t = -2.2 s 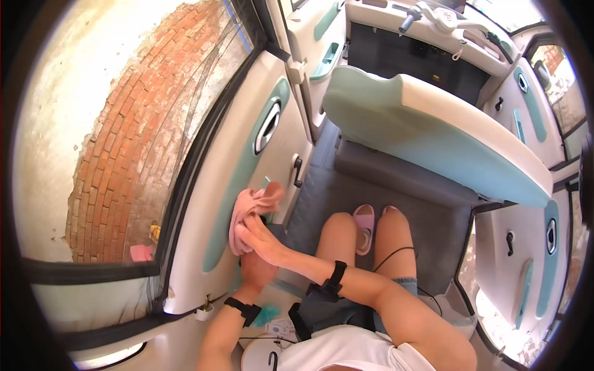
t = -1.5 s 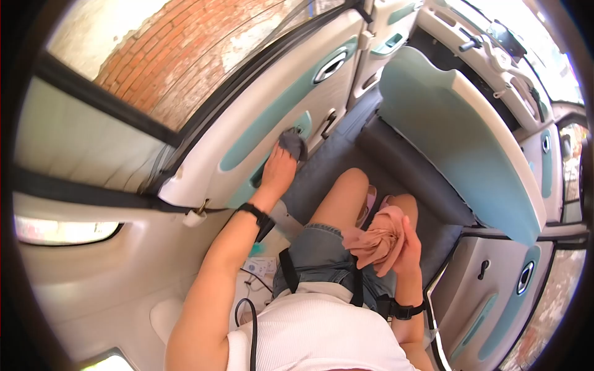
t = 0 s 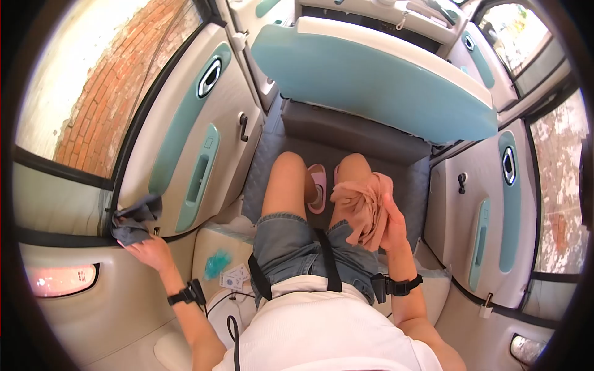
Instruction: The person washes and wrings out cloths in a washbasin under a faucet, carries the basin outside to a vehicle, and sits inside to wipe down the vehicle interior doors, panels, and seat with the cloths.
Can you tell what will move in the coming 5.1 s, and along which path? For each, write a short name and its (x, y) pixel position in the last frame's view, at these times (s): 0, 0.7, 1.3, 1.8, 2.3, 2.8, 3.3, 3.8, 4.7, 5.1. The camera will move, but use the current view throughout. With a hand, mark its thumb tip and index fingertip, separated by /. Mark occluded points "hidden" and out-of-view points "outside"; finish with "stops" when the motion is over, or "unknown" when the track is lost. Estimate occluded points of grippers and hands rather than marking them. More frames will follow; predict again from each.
pink cloth: (363, 210) (448, 59) (356, 38) (497, 109) (479, 125) (510, 163) (506, 201) (482, 253) (481, 274) (472, 270)
dark gray cloth: (135, 219) (185, 185) (264, 144) (326, 90) (399, 48) (403, 24) (377, 23) (380, 25) (374, 22) (384, 26)
left hand: (142, 228)/(126, 222) (173, 193)/(177, 180) (218, 151)/(230, 138) (311, 75)/(323, 70) (390, 46)/(395, 33) (405, 30)/(408, 27) (378, 25)/(376, 24) (383, 27)/(378, 27) (377, 26)/(373, 24) (386, 28)/(383, 26)
right hand: (391, 190)/(367, 183) (412, 63)/(421, 49) (349, 48)/(347, 32) (492, 118)/(499, 111) (489, 117)/(491, 117) (503, 170)/(507, 163) (494, 217)/(499, 211) (479, 254)/(487, 250) (475, 285)/(483, 278) (467, 273)/(475, 269)

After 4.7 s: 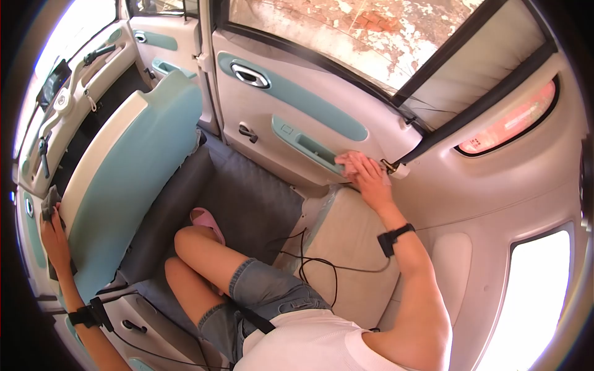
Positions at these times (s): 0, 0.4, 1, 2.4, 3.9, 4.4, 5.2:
pink cloth: (351, 164) (341, 173) (341, 164) (304, 160) (268, 125) (337, 172) (268, 142)
left hand: (52, 209)/(53, 203) (52, 208)/(53, 202) (51, 210)/(53, 207) (52, 220)/(56, 215) (49, 212)/(53, 213) stops
right hand: (359, 177)/(358, 164) (340, 181)/(342, 168) (345, 166)/(339, 150) (309, 163)/(312, 152) (265, 132)/(263, 118) (344, 180)/(342, 167) (276, 136)/(270, 122)

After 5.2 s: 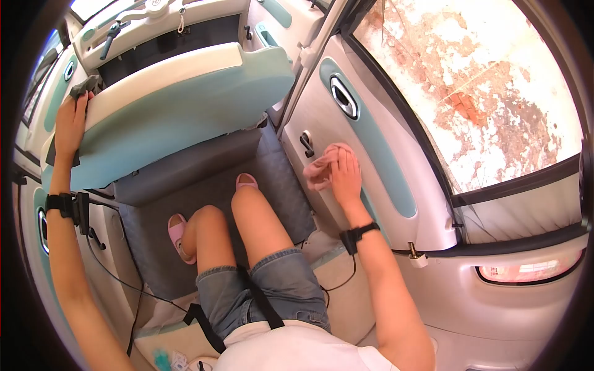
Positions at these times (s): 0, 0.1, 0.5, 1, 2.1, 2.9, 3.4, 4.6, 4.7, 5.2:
pink cloth: (325, 167) (320, 165) (343, 169) (344, 100) (396, 157) (313, 72) (305, 108) (309, 156) (308, 195) (302, 156)
dark gray cloth: (84, 91) (82, 91) (82, 93) (84, 90) (83, 92) (79, 96) (77, 95) (68, 104) (69, 103) (70, 99)
left hand: (82, 91)/(85, 94) (83, 91)/(86, 95) (82, 93)/(84, 96) (83, 93)/(86, 93) (83, 94)/(87, 90) (78, 94)/(85, 96) (77, 98)/(83, 97) (63, 120)/(65, 112) (64, 120)/(65, 110) (64, 117)/(67, 101)
right hand: (335, 166)/(337, 151) (328, 159)/(329, 146) (357, 169)/(354, 160) (360, 93)/(362, 76) (387, 146)/(394, 128) (314, 71)/(311, 56) (309, 106)/(304, 95) (308, 155)/(310, 156) (313, 180)/(315, 181) (311, 141)/(304, 142)

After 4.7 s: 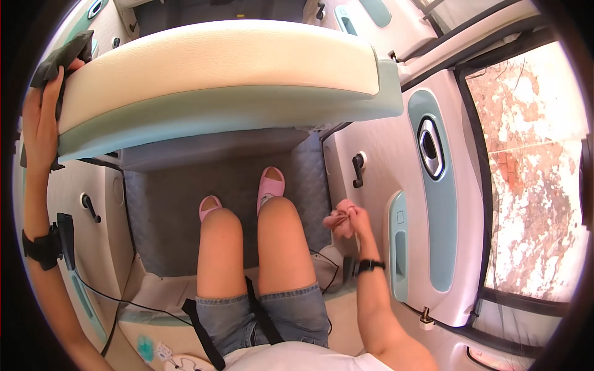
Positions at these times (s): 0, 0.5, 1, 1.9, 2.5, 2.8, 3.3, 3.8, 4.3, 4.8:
pink cloth: (341, 218) (350, 178) (352, 186) (346, 190) (357, 233) (381, 259) (379, 232) (394, 308) (373, 223) (409, 170)
dark gray cloth: (61, 63) (61, 59) (61, 54) (57, 58) hidden hidden hidden hidden (62, 53) (254, 54)
left hand: (50, 90)/(56, 72) (49, 88)/(58, 61) (58, 68)/(65, 59) (62, 67)/(69, 57) (61, 70)/(68, 49) (67, 59)/(78, 64) (60, 67)/(76, 68) (80, 52)/(89, 41) (55, 63)/(68, 55) (370, 72)/(348, 39)
right hand: (351, 205)/(351, 205) (364, 165)/(356, 164) (358, 167)/(358, 169) (368, 171)/(355, 172) (369, 214)/(371, 210) (381, 261)/(387, 247) (383, 226)/(389, 210) (397, 306)/(408, 295) (388, 202)/(397, 186) (434, 160)/(428, 143)

